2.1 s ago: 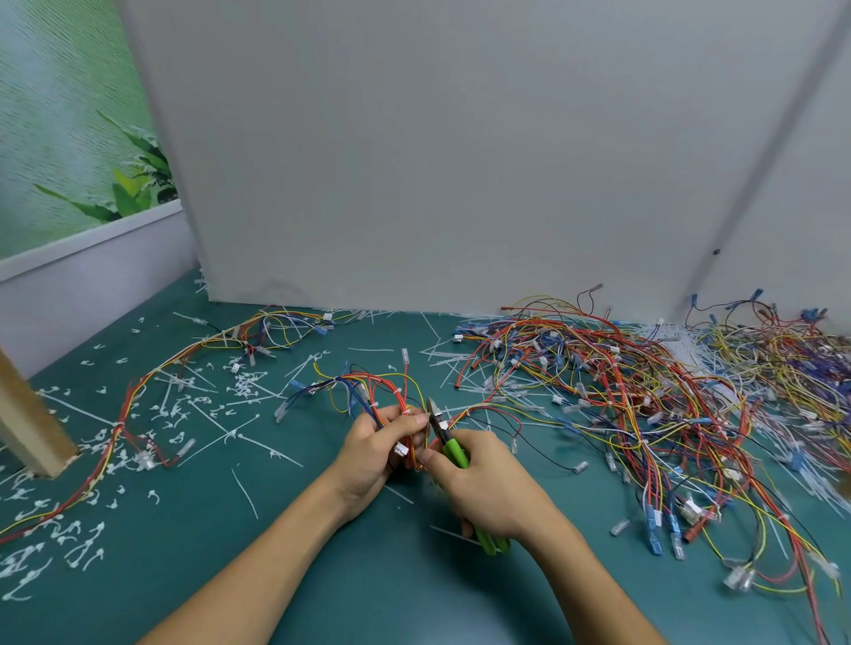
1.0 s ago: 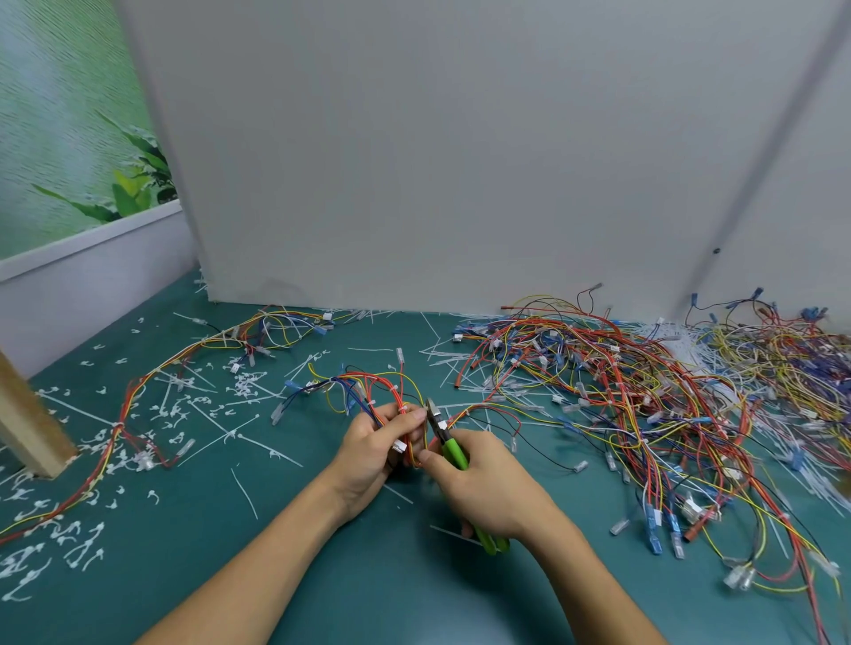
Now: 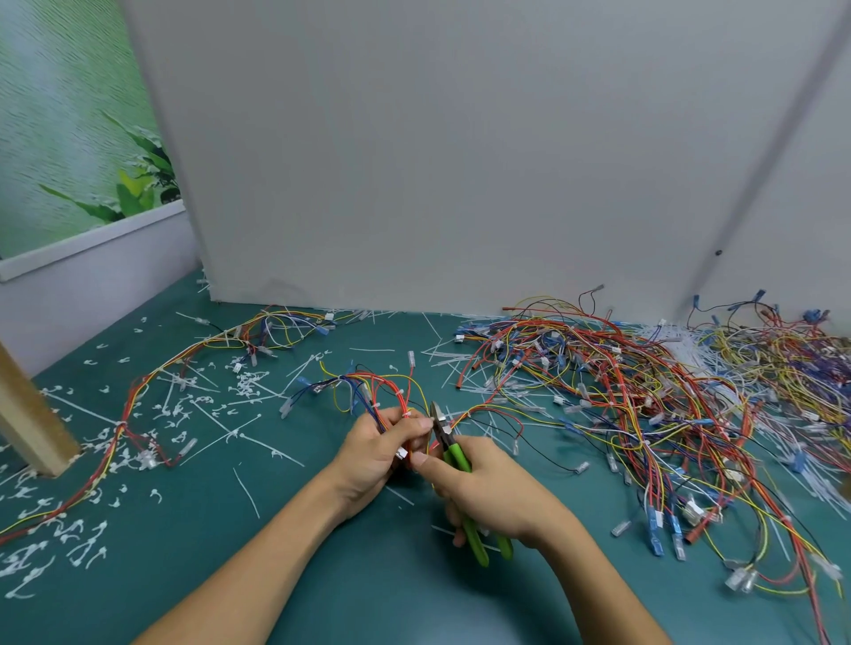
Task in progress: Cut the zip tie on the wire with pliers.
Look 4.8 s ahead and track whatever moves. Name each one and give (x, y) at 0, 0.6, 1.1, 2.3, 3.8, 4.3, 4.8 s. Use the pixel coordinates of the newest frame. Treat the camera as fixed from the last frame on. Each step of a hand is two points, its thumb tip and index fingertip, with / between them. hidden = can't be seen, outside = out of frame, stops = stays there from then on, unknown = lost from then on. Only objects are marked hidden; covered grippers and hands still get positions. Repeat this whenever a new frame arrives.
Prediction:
green-handled cutting pliers: (457, 457) (478, 438) (474, 431) (499, 412) (499, 418) (499, 419) (546, 398)
multicolored wire harness: (404, 407) (407, 410) (409, 410) (402, 401) (413, 403) (420, 401) (422, 392)
left hand: (433, 423)/(423, 437) (436, 432)/(425, 451) (410, 390)/(437, 417) (386, 384)/(409, 391) (455, 453)/(445, 432) (464, 454)/(449, 437) (443, 428)/(432, 426)
right hand: (415, 456)/(442, 476) (426, 452)/(450, 460) (428, 436)/(443, 431) (470, 415)/(468, 404) (467, 414)/(468, 405) (467, 416)/(469, 404) (511, 381)/(520, 368)

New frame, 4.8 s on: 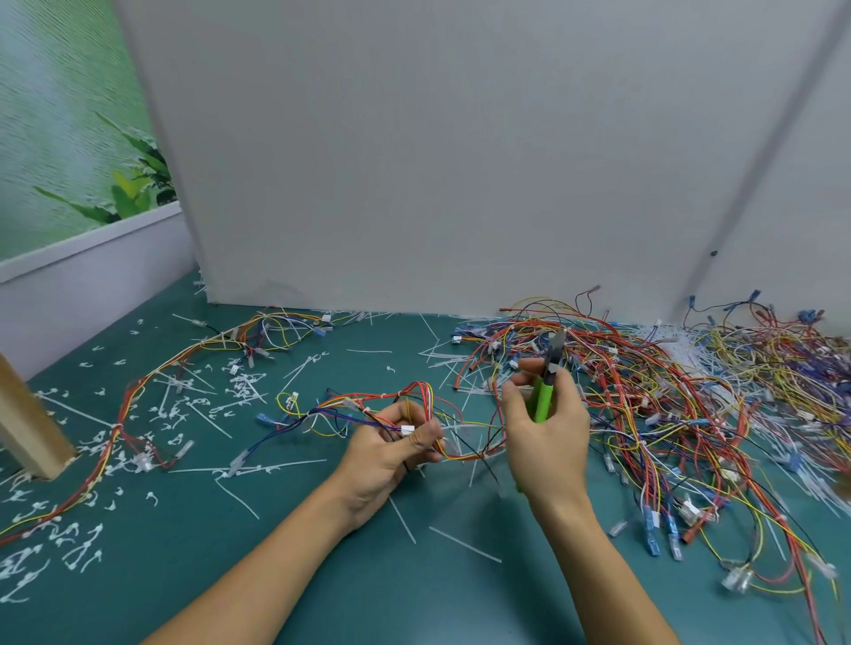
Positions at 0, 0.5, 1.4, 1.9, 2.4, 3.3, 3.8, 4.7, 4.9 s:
green-handled cutting pliers: (543, 399) (474, 428) (520, 408) (480, 426) (546, 403) (550, 395) (466, 430) (505, 407) (527, 399)
multicolored wire harness: (419, 394) (416, 395) (416, 373) (416, 381) (401, 384) (397, 383) (417, 389) (418, 389) (408, 383)
left hand: (439, 430)/(429, 427) (437, 433)/(422, 429) (403, 400)/(411, 389) (441, 433)/(441, 428) (408, 402)/(417, 404) (406, 402)/(415, 407) (438, 429)/(445, 433) (436, 431)/(437, 429) (424, 416)/(425, 417)
right hand: (508, 381)/(517, 369) (441, 425)/(441, 410) (493, 391)/(490, 386) (450, 415)/(450, 408) (537, 376)/(525, 374) (524, 372)/(525, 366) (451, 430)/(440, 409) (480, 403)/(483, 400) (506, 392)/(507, 389)

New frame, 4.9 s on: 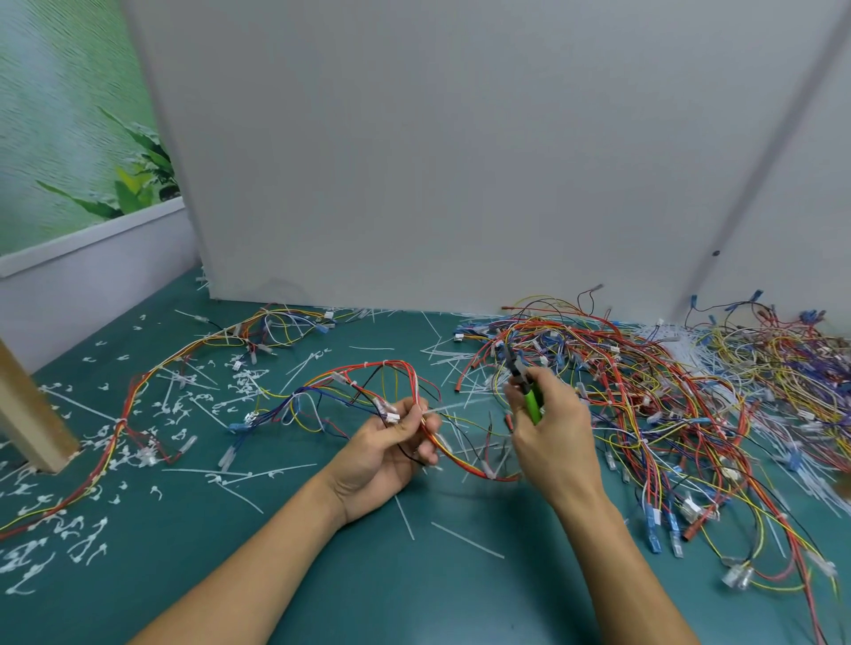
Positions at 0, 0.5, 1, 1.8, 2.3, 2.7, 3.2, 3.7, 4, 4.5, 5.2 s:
green-handled cutting pliers: (529, 396) (453, 452) (463, 440) (465, 438) (462, 439) (462, 440) (463, 446) stops
left hand: (427, 413)/(428, 414) (419, 409)/(415, 397) (417, 405)/(413, 398) (417, 407)/(427, 407) (427, 415)/(432, 415) stops
right hand: (509, 390)/(510, 387) (436, 452)/(428, 447) (451, 439)/(457, 450) (443, 433)/(445, 452) (444, 438)/(436, 454) (443, 438)/(435, 455) (440, 436)/(431, 458) (442, 439)/(428, 460) (439, 447)/(423, 461) (439, 438)/(424, 460) (439, 438)/(428, 463)

